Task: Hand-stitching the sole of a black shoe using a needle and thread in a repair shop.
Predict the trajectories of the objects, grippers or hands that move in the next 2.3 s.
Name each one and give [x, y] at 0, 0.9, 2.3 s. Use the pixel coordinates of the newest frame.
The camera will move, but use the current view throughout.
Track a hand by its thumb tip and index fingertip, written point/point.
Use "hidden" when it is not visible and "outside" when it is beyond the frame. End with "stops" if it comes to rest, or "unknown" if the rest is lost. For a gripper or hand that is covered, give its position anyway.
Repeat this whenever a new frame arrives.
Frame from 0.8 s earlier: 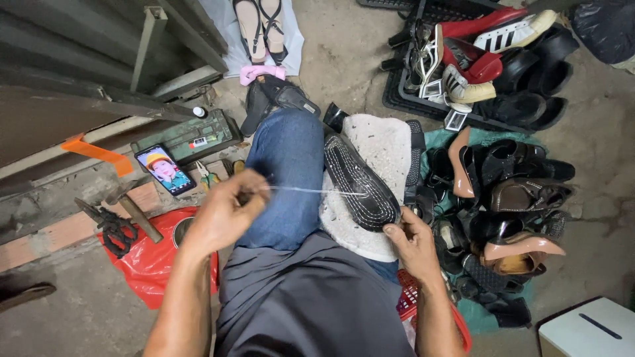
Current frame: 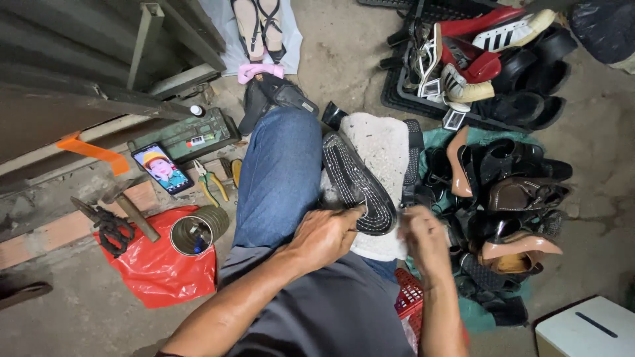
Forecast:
left hand: [352, 228]/[359, 220] [348, 225]/[363, 206] [355, 222]/[369, 212]
right hand: [407, 213]/[406, 225] [409, 204]/[405, 205] [373, 240]/[385, 219]

